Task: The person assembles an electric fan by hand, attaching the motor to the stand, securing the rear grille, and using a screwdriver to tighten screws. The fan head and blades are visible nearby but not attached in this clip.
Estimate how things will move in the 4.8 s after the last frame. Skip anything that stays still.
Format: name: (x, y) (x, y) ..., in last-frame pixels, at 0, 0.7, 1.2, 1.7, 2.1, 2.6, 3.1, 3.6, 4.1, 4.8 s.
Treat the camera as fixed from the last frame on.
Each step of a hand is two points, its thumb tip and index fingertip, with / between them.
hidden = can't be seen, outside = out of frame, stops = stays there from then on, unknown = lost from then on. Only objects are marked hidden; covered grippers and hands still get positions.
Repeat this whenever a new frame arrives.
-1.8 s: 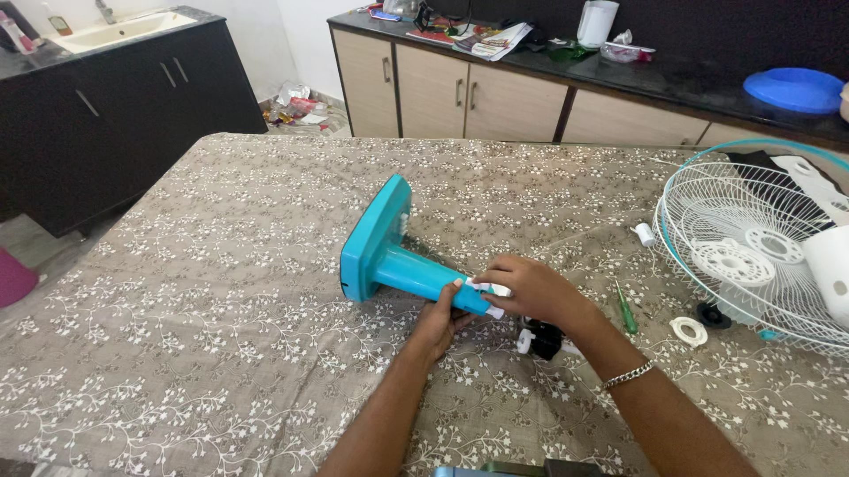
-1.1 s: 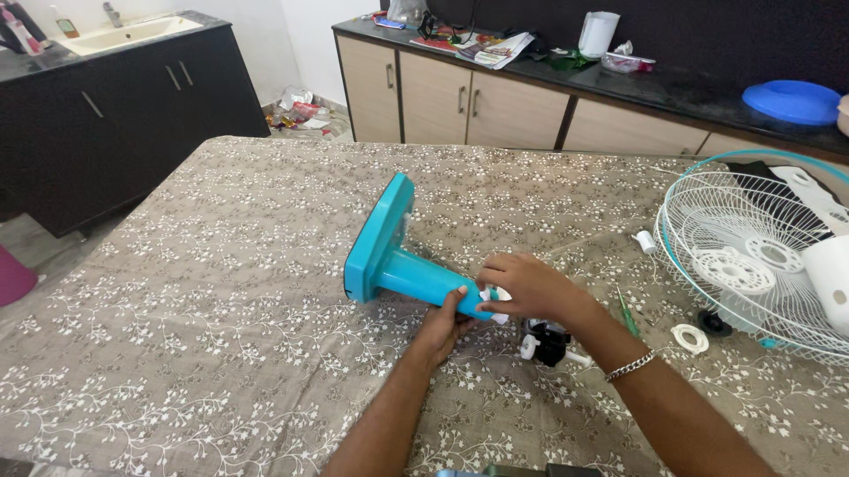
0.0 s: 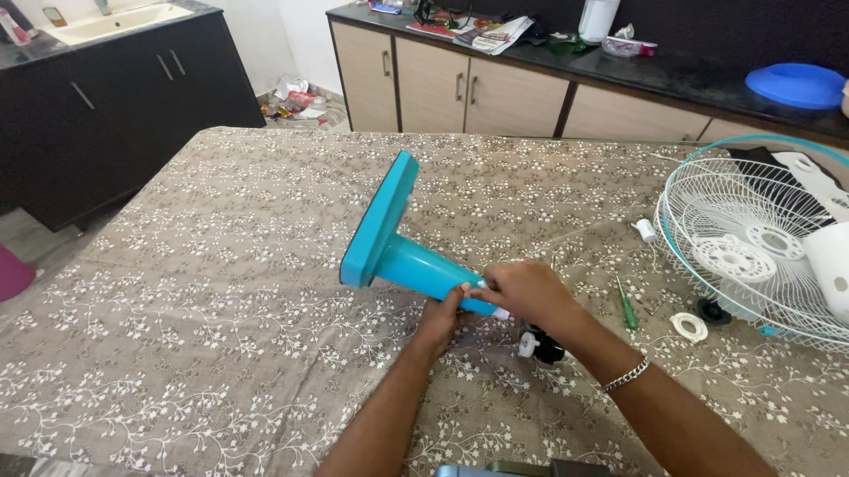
green-handled screwdriver: (626, 309) (626, 309) (626, 309) (626, 309) (626, 309) (626, 309) (626, 309) (645, 262) (548, 246) (515, 263)
right hand: (469, 298)/(494, 288) (476, 302)/(479, 284) (475, 308)/(498, 291) (471, 297)/(475, 282) (477, 309)/(483, 285) (475, 288)/(498, 294) (603, 287)/(629, 295) (644, 279)/(647, 278) (548, 255)/(553, 243) (513, 275)/(515, 263)

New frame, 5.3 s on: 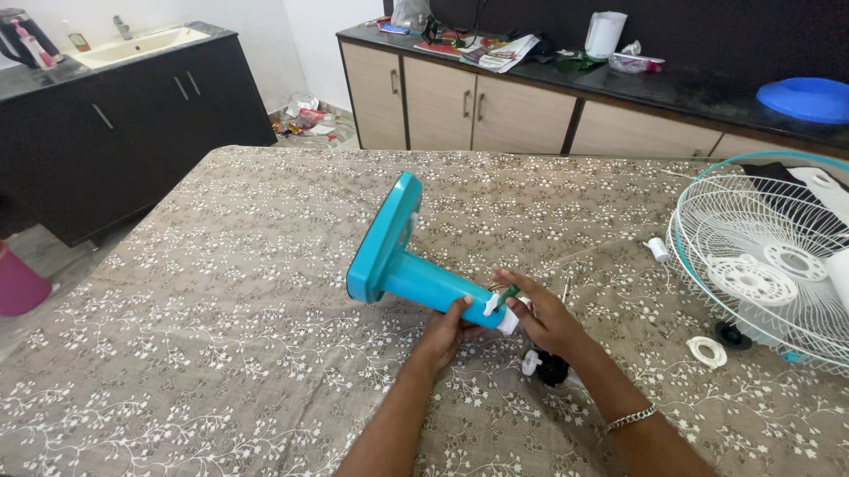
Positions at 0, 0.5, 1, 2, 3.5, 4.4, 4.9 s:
right hand: (512, 305)/(503, 275) (510, 303)/(502, 281) (506, 313)/(505, 290) (515, 302)/(510, 272) (504, 304)/(507, 281) (507, 303)/(510, 273) (513, 301)/(511, 259)

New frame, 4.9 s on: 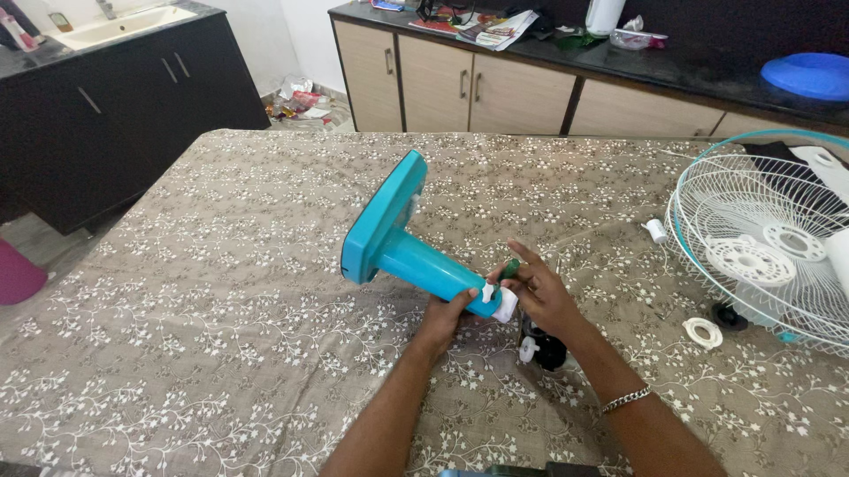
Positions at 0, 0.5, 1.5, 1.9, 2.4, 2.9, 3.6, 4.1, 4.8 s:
right hand: (511, 286)/(510, 243) (508, 279)/(512, 260) (505, 279)/(502, 267) (505, 277)/(517, 239) (515, 278)/(516, 238) (511, 274)/(510, 259) (518, 284)/(509, 253) (511, 277)/(511, 259) (519, 282)/(506, 252)

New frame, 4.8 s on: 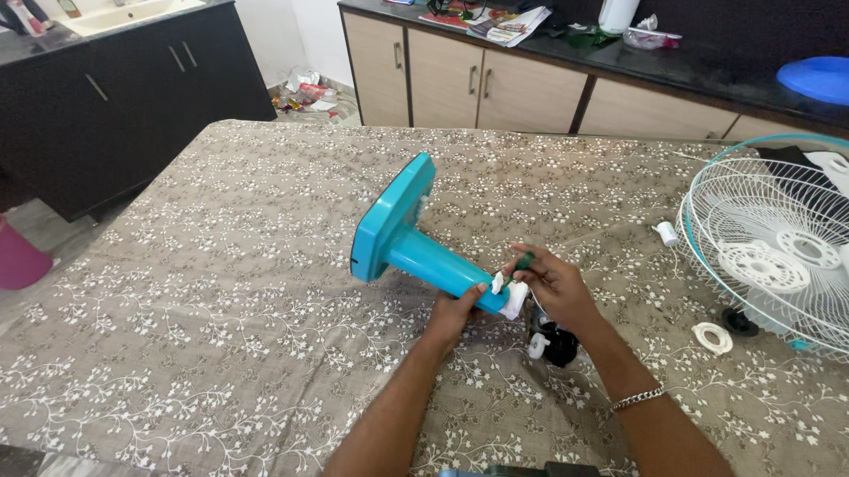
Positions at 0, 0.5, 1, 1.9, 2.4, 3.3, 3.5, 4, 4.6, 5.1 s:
teal fan stand with base: (413, 252) (415, 251) (414, 254) (409, 257) (409, 254) (399, 258) (388, 252) (383, 261) (386, 249) (386, 249)
metal fan motor: (557, 341) (557, 341) (557, 341) (557, 341) (570, 324) (592, 311) (580, 298) (569, 285) (579, 291) (573, 286)
green-handled screwdriver: (521, 265) (524, 265) (527, 260) (610, 292) hidden hidden (623, 304) stops
small white wing knob: (497, 282) (500, 281) (497, 278) (494, 279) (494, 285) (483, 294) (472, 291) hidden hidden hidden
left hand: (480, 285)/(477, 280) (483, 284)/(479, 283) (481, 283)/(476, 280) (481, 285)/(474, 280) (477, 287)/(466, 264) (456, 274)/(457, 259) (447, 271)/(449, 250) (446, 268)/(437, 249) (482, 283)/(453, 269) (509, 305)/(500, 292)
right hand: (526, 279)/(514, 249) (520, 271)/(522, 251) (520, 265)/(527, 249) (599, 294)/(610, 284) (564, 268)/(549, 277) (577, 249)/(562, 249) (570, 254)/(558, 250) (557, 273)/(550, 271) (550, 264)/(544, 259) (546, 267)/(540, 262)

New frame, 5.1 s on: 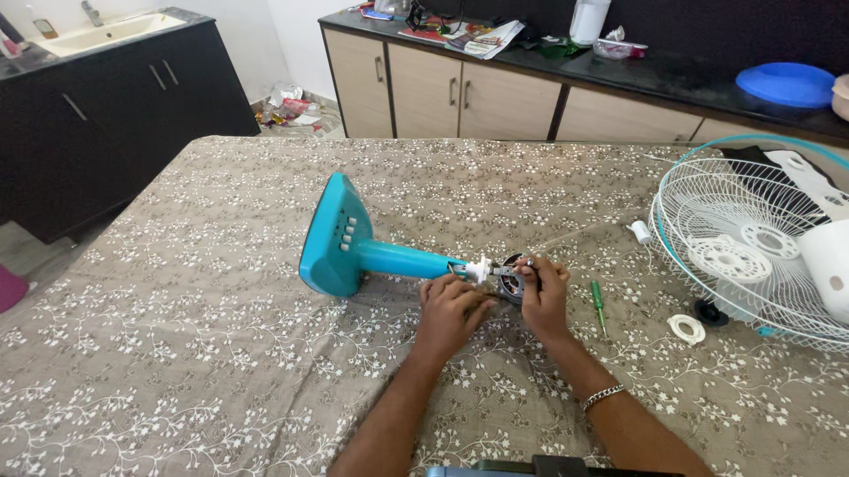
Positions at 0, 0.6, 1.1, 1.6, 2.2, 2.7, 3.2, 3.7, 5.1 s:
teal fan stand with base: (367, 256) (369, 257) (363, 278) (366, 271) (362, 281) (363, 289) (363, 286) stops
round white perforated motor cover: (728, 258) (728, 258) (728, 258) (728, 258) (728, 258) (728, 258) (723, 255) (723, 233) (514, 285)
left hand: (490, 307)/(481, 295) (476, 305)/(471, 277) (472, 293)/(483, 264) (477, 304)/(483, 262) (507, 320)/(514, 254) (515, 313)/(523, 255) (520, 315)/(523, 252) (522, 314)/(521, 248) (499, 305)/(507, 274)
right hand: (524, 268)/(518, 264) (526, 273)/(522, 271) (531, 288)/(527, 290) (526, 292)/(525, 291) (527, 284)/(530, 278) (550, 280)/(554, 271) (711, 276)/(718, 253) (733, 252)/(743, 239) (526, 294)/(526, 282)

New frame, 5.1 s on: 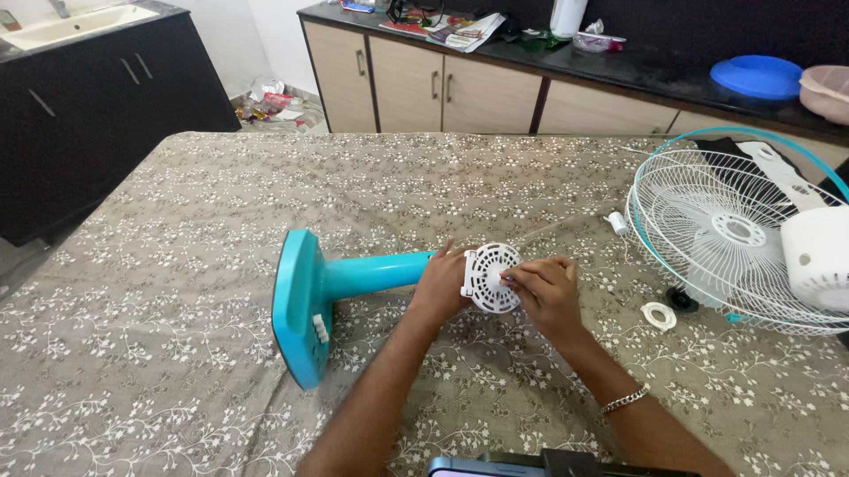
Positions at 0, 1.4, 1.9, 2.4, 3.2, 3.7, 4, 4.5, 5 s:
left hand: (482, 298)/(489, 266) (506, 326)/(493, 271) (501, 291)/(493, 276) (502, 290)/(497, 281) stops
right hand: (507, 286)/(507, 274) (504, 286)/(503, 271) (501, 286)/(502, 273) (534, 268)/(529, 263) (519, 278)/(524, 254) (520, 277)/(527, 259) (532, 278)/(525, 258) (530, 276)/(526, 256) (571, 265)/(573, 268)

